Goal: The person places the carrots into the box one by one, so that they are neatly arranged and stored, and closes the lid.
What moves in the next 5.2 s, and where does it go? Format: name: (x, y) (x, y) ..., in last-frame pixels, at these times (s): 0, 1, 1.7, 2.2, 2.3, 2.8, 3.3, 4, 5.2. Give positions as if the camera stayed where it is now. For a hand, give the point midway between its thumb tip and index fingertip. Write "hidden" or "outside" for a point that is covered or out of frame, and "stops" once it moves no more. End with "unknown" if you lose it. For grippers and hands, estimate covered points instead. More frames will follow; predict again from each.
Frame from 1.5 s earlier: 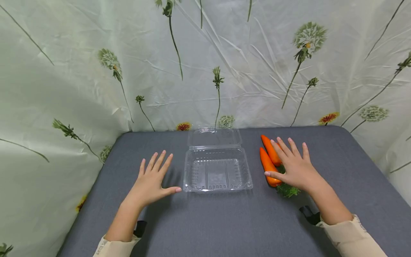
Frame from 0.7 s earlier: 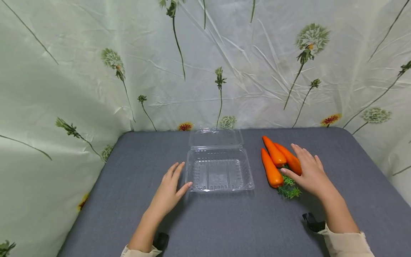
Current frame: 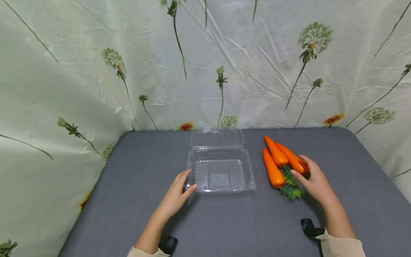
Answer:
orange carrot with green top: (293, 160) (299, 157) (304, 156) (304, 154) (304, 154) (298, 151) (279, 148) (247, 149) (216, 157)
right hand: (296, 164) (305, 164) (312, 163) (314, 163) (314, 162) (309, 158) (292, 153) (259, 152) (225, 156)

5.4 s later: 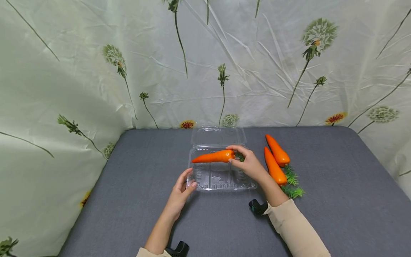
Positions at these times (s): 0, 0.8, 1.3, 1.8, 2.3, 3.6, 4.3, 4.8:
right hand: (226, 155) (225, 157) (225, 157) (227, 156) (228, 159) (235, 146) (259, 145) (270, 147)

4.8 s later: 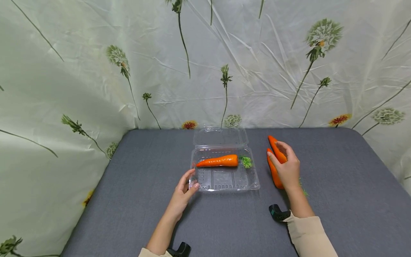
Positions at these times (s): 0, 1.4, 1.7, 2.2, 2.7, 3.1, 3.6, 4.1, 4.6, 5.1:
orange carrot with green top: (278, 150) (283, 151) (283, 151) (288, 145) (284, 140) (275, 138) (253, 140) (229, 146) (222, 156) (220, 162)
right hand: (272, 148) (287, 156) (288, 156) (293, 151) (292, 147) (283, 144) (263, 146) (241, 149) (231, 154) (228, 159)

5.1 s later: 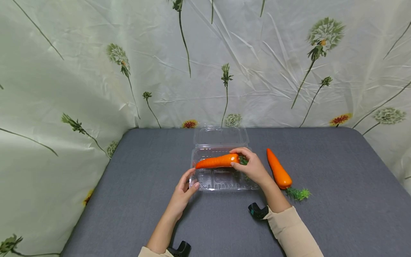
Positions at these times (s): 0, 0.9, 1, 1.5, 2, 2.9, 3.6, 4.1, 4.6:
orange carrot with green top: (221, 161) (221, 166) (221, 166) (221, 168) stops
right hand: (229, 158) (227, 164) (228, 165) (228, 168) (228, 163) (256, 150) (274, 157) (279, 165) (282, 171)

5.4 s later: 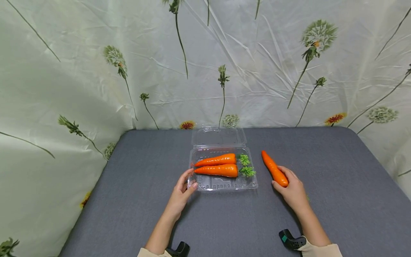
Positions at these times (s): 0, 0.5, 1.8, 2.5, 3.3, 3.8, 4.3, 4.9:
orange carrot with green top: (276, 171) (275, 170) (266, 157) (237, 148) (222, 156) (229, 158) (229, 163) (223, 173)
right hand: (275, 175) (277, 176) (271, 163) (243, 156) (229, 165) (237, 165) (236, 168) (233, 174)

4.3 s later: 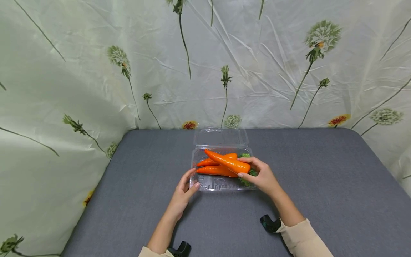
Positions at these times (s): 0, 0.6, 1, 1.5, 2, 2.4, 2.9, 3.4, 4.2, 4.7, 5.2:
orange carrot with green top: (231, 163) (225, 173) (224, 178) stops
clear plastic clamshell box lid: (221, 137) (221, 137) (221, 137) (221, 137) (221, 137) (221, 137) (221, 137) (221, 137) (220, 127) (221, 126) (221, 130)
left hand: (195, 178) (195, 177) (195, 178) (195, 178) (195, 178) (189, 167) (183, 143) (190, 141) (193, 140) (192, 133) (191, 131)
right hand: (238, 169) (235, 175) (233, 177) (229, 179) (234, 170) (248, 149) (251, 135) (247, 136) (247, 134) (248, 128) (251, 128)

